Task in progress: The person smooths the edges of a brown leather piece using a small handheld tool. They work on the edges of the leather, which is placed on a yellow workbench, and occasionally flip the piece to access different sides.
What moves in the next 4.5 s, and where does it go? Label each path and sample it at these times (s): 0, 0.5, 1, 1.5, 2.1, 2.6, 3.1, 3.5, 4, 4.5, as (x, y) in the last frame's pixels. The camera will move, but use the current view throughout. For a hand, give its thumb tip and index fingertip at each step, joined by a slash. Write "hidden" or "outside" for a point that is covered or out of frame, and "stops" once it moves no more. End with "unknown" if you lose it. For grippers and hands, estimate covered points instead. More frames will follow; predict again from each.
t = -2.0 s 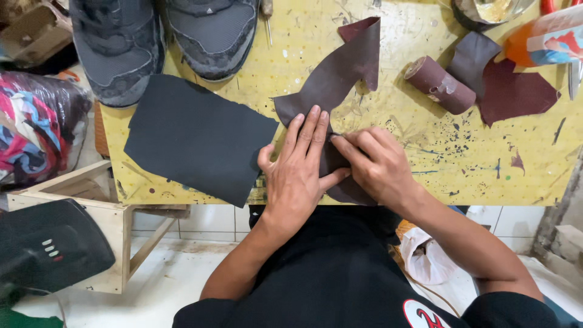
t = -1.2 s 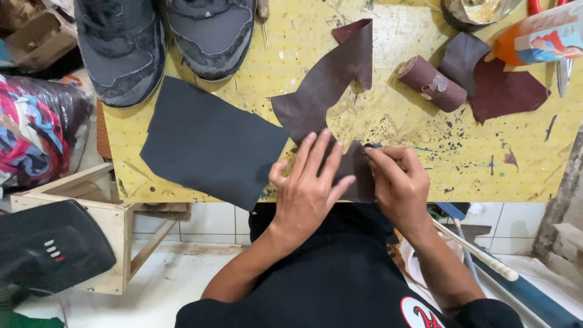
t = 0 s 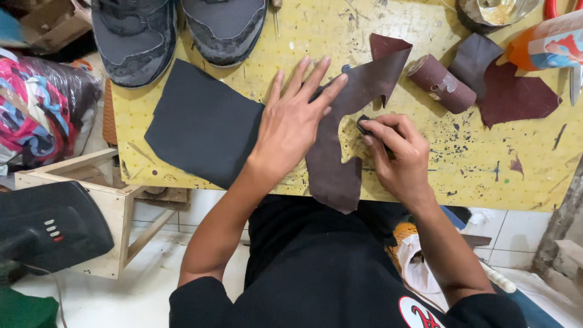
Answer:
long brown leather piece: (328, 123) (330, 136) (328, 140) (326, 140) (328, 133) (329, 132) (330, 132) (330, 132) (331, 130) (326, 135)
small black smoothing tool: (363, 123) (337, 148) (335, 132) hidden hidden (330, 143) (332, 142) (331, 141) (330, 140) (332, 127)
left hand: (325, 106)/(345, 76) (342, 168)/(344, 107) (342, 168)/(344, 103) (342, 167)/(344, 102) (343, 170)/(341, 98) (345, 165)/(340, 96) (345, 164)/(342, 96) (344, 170)/(342, 96) (347, 162)/(341, 96) (347, 167)/(341, 95)
right hand: (368, 131)/(363, 123) (350, 160)/(336, 148) (344, 149)/(336, 134) (341, 153)/(334, 140) (338, 150)/(332, 133) (338, 155)/(330, 145) (338, 154)/(331, 147) (344, 142)/(336, 134) (338, 151)/(331, 143) (340, 137)/(334, 130)

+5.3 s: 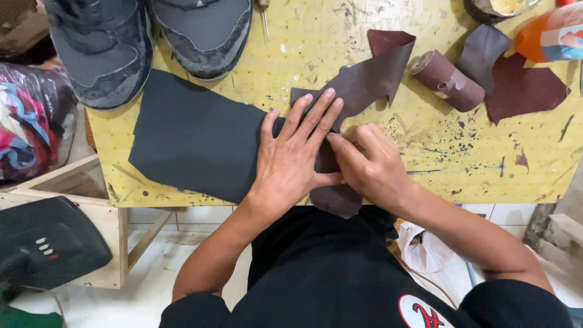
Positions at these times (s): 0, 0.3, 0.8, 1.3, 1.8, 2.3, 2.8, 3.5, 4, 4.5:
long brown leather piece: (325, 144) (326, 144) (332, 127) (326, 127) (325, 129) (326, 130) (329, 128) (330, 127) (336, 144) (333, 148)
small black smoothing tool: (331, 133) (331, 135) (331, 138) (339, 119) (337, 121) (338, 125) (345, 118) (335, 200) (372, 145) (345, 151)
black leather sheet: (198, 137) (198, 137) (196, 137) (195, 136) (195, 136) (195, 136) (195, 136) (195, 136) (200, 149) (199, 145)
left hand: (348, 172)/(338, 100) (347, 174)/(337, 99) (333, 152)/(345, 97) (336, 159)/(353, 86) (336, 159)/(353, 86) (336, 159)/(354, 86) (336, 161)/(354, 86) (322, 132)/(326, 118) (345, 159)/(353, 114) (344, 172)/(351, 108)
right hand: (341, 140)/(332, 137) (343, 134)/(335, 127) (337, 144)/(334, 138) (344, 129)/(340, 120) (343, 131)/(338, 123) (344, 133)/(338, 127) (353, 126)/(348, 120) (352, 213)/(340, 205) (380, 150)/(371, 142) (348, 169)/(344, 153)

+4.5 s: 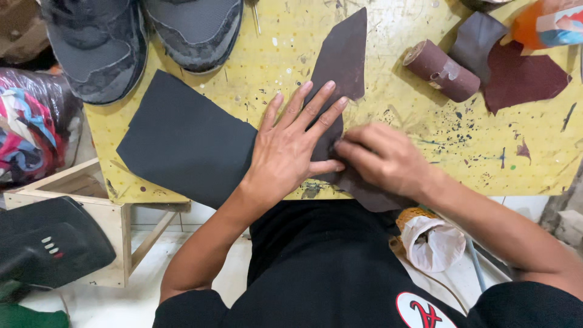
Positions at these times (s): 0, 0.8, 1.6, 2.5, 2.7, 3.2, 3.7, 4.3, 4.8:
long brown leather piece: (328, 141) (327, 143) (328, 144) (325, 140) (329, 142) (329, 141) (328, 141) (327, 152) (326, 154)
small black smoothing tool: (339, 143) hidden (342, 118) (329, 148) (333, 137) (342, 108) (344, 102) (366, 108) (347, 94)
black leather sheet: (189, 141) (189, 141) (189, 141) (189, 141) (189, 141) (189, 141) (189, 141) (189, 141) (187, 125)
left hand: (340, 165)/(345, 99) (340, 167)/(344, 96) (340, 166)/(345, 94) (340, 165)/(344, 88) (338, 170)/(344, 85) (338, 169)/(344, 83) (337, 171)/(343, 83) (340, 140)/(351, 79) (336, 146)/(356, 72)
right hand: (343, 160)/(338, 145) (348, 142)/(345, 125) (349, 125)/(346, 121) (337, 164)/(332, 148) (342, 124)/(345, 115) (345, 118)/(344, 112) (347, 112)/(344, 106) (356, 117)/(349, 114) (349, 102)/(349, 96)

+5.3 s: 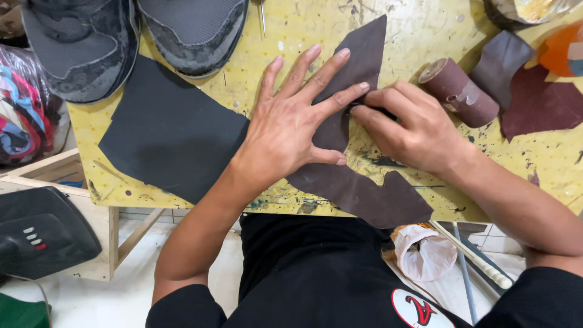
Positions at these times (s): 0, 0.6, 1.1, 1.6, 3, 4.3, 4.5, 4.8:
small black smoothing tool: (355, 107) hidden hidden hidden (359, 97) (370, 88) (372, 87) (360, 97)
left hand: (337, 160)/(367, 84) (337, 162)/(364, 82) (336, 160)/(363, 81) (337, 162)/(365, 82) (339, 162)/(364, 77) (339, 163)/(365, 75) (348, 126)/(359, 80) (337, 152)/(360, 65)
right hand: (359, 113)/(356, 108) (346, 143)/(345, 123) (353, 127)/(349, 115) (357, 120)/(352, 111) (364, 103)/(364, 96) (354, 127)/(347, 121) (372, 93)/(371, 85) (353, 110)/(348, 104)

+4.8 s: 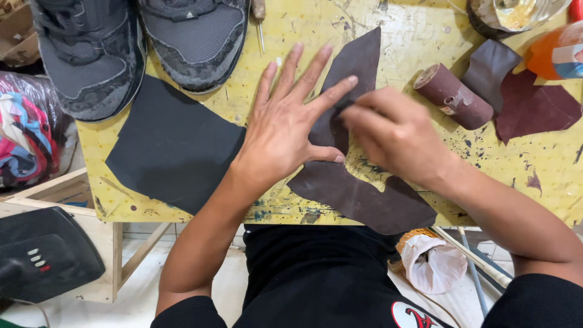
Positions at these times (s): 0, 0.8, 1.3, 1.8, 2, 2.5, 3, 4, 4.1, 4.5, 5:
long brown leather piece: (323, 169) (321, 168) (320, 171) (321, 170) (321, 169) (321, 171) (321, 171) (321, 172) (318, 173) (321, 172) (333, 184)
small black smoothing tool: (357, 106) (328, 132) (326, 136) hidden hidden hidden hidden hidden (333, 124) (386, 117) (394, 249)
left hand: (338, 161)/(355, 76) (339, 157)/(353, 76) (334, 161)/(352, 76) (339, 162)/(353, 74) (337, 166)/(352, 73) (336, 166)/(352, 72) (336, 164)/(352, 72) (338, 165)/(352, 72) (338, 165)/(350, 74) (347, 147)/(351, 79) (361, 153)/(386, 124)
right hand: (351, 119)/(346, 113) (335, 140)/(333, 136) (331, 148)/(328, 146) (329, 145)/(334, 134) (356, 108)/(348, 104) (354, 108)/(348, 106) (353, 108)/(351, 113) (359, 103)/(357, 109) (336, 132)/(338, 132) (392, 123)/(395, 119) (405, 253)/(392, 247)

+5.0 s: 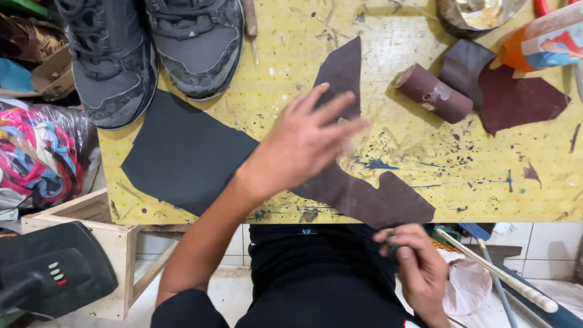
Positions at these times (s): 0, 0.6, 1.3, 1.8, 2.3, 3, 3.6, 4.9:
long brown leather piece: (326, 179) (322, 174) (346, 190) (375, 192) (373, 184) (377, 184) stops
small black smoothing tool: (392, 244) (412, 234) (422, 199) (436, 189) (378, 205) (316, 218) (349, 236) (401, 164)
left hand: (350, 149)/(371, 120) (347, 93)/(344, 89) (280, 153)/(289, 114) (292, 188)/(297, 175) (334, 219)/(319, 182) (308, 216)/(310, 214) (333, 236)/(338, 232) (284, 171)/(299, 168)
right hand: (403, 248)/(390, 243) (420, 239)/(412, 236) (433, 203)/(427, 194) (443, 191)/(439, 187) (382, 222)/(378, 207) (311, 235)/(315, 228) (349, 237)/(344, 217) (417, 165)/(403, 172)

